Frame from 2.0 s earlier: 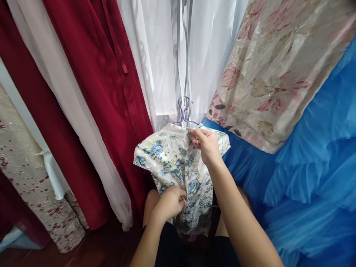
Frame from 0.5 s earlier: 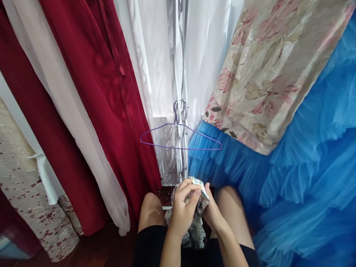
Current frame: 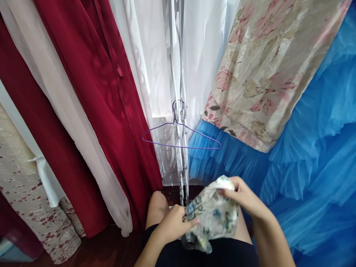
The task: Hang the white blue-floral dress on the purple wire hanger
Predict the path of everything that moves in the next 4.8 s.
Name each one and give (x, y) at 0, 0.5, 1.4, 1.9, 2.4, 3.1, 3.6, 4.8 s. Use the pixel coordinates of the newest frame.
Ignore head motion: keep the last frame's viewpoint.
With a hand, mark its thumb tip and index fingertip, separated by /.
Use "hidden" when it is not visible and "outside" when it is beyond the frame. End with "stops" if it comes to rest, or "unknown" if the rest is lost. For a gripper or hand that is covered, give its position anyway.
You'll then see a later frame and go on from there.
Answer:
white blue-floral dress: (212, 215) (190, 179) (181, 172) (133, 218) (191, 187) (185, 177) (186, 176) (193, 171)
purple wire hanger: (178, 131) (178, 131) (174, 124) (123, 156) (191, 123) (181, 127) (190, 126) (190, 126)
right hand: (217, 192)/(220, 195) (197, 131)/(197, 131) (215, 132)/(220, 138) (188, 160)/(181, 150) (241, 141)/(239, 145) (237, 164)/(247, 163) (187, 188)/(187, 199) (200, 208)/(205, 208)

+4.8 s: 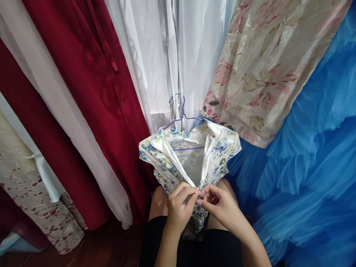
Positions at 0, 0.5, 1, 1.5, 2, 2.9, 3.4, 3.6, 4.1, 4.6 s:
white blue-floral dress: (189, 167) (191, 169) (188, 171) (186, 167) (188, 170) (187, 169) (190, 178) (191, 193) (187, 202) (207, 185)
left hand: (197, 193)/(202, 193) (191, 131)/(191, 138) (188, 136)/(189, 135) (185, 146)/(188, 148) (188, 183)/(189, 183) (147, 140)/(150, 137) (167, 153)/(168, 153) (176, 155)/(175, 155) (191, 173)/(198, 169) unknown
right hand: (195, 202)/(200, 202) (192, 204)/(202, 209) (195, 138)/(191, 133) (190, 135)/(190, 138) (218, 114)/(216, 121) (228, 147)/(225, 141) (223, 154)/(220, 154) (209, 163)/(211, 169) (184, 180)/(182, 173) (225, 165)/(226, 162)

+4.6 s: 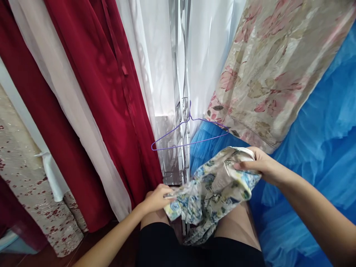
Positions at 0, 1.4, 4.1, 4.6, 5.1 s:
white blue-floral dress: (214, 189) hidden (184, 178) (173, 174) (178, 172)
purple wire hanger: (191, 126) hidden hidden (182, 125) (182, 125)

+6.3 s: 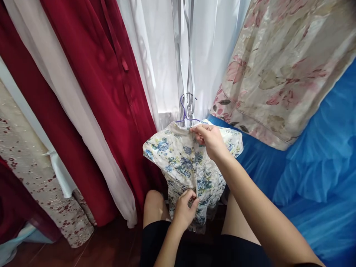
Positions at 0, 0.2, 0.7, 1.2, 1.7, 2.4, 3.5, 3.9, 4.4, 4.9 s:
white blue-floral dress: (192, 167) (192, 170) (193, 164) (201, 177) (199, 212) (214, 224) (224, 223) (226, 175) (197, 176) (193, 167)
left hand: (197, 198)/(198, 201) (185, 162)/(186, 155) (164, 120)/(167, 122) (158, 159)/(159, 161) (188, 181)/(192, 187) (203, 188)/(205, 185) (225, 194)/(221, 193) (210, 199)/(201, 204) (153, 164)/(155, 164) (155, 128)/(154, 126)
right hand: (195, 129)/(193, 132) (196, 135)/(196, 140) (195, 148)/(199, 152) (209, 162)/(210, 168) (203, 198)/(205, 202) (214, 215)/(203, 209) unknown

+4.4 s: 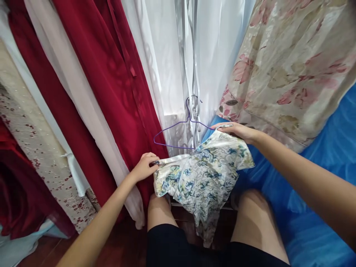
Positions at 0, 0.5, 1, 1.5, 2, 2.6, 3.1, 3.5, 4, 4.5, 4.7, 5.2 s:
white blue-floral dress: (203, 178) (199, 169) (199, 168) (150, 218) (204, 178) (205, 168) (200, 180) (198, 178) (205, 170) (203, 170) (205, 172) (204, 167)
purple wire hanger: (189, 127) (190, 124) (171, 118) (148, 164) (215, 115) (210, 112) (198, 124) (207, 123) stops
left hand: (159, 165)/(161, 165) (160, 130)/(159, 128) (159, 130)/(158, 133) (196, 155)/(188, 145) (155, 170)/(167, 164) (186, 172)/(179, 164) (181, 198)/(176, 190) (180, 200)/(174, 192) (209, 199)/(210, 202) (209, 211)/(218, 211) (208, 193)/(212, 192) (188, 124)/(190, 128)
right hand: (216, 131)/(214, 131) (223, 133)/(220, 136) (231, 110)/(216, 122) (205, 179)/(198, 146) (249, 149)/(257, 142) (249, 141)/(258, 135) (247, 163)/(257, 145) (202, 189)/(205, 201) (208, 197)/(213, 209) (208, 132)/(209, 139) (208, 132)/(208, 138) (201, 148)/(206, 154)

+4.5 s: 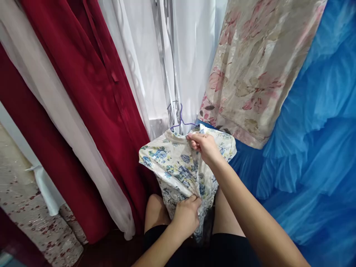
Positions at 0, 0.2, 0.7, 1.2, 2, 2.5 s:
white blue-floral dress: (186, 171) (186, 172) (186, 167) (196, 175) (206, 215) (190, 205)
left hand: (194, 210)/(202, 208) (192, 192)/(195, 191) (170, 129)/(172, 132) unknown
right hand: (188, 136)/(189, 142) (187, 136)/(188, 141) (184, 150)/(188, 155) (194, 171)/(198, 180) (200, 210)/(194, 203) (207, 190)/(204, 191)

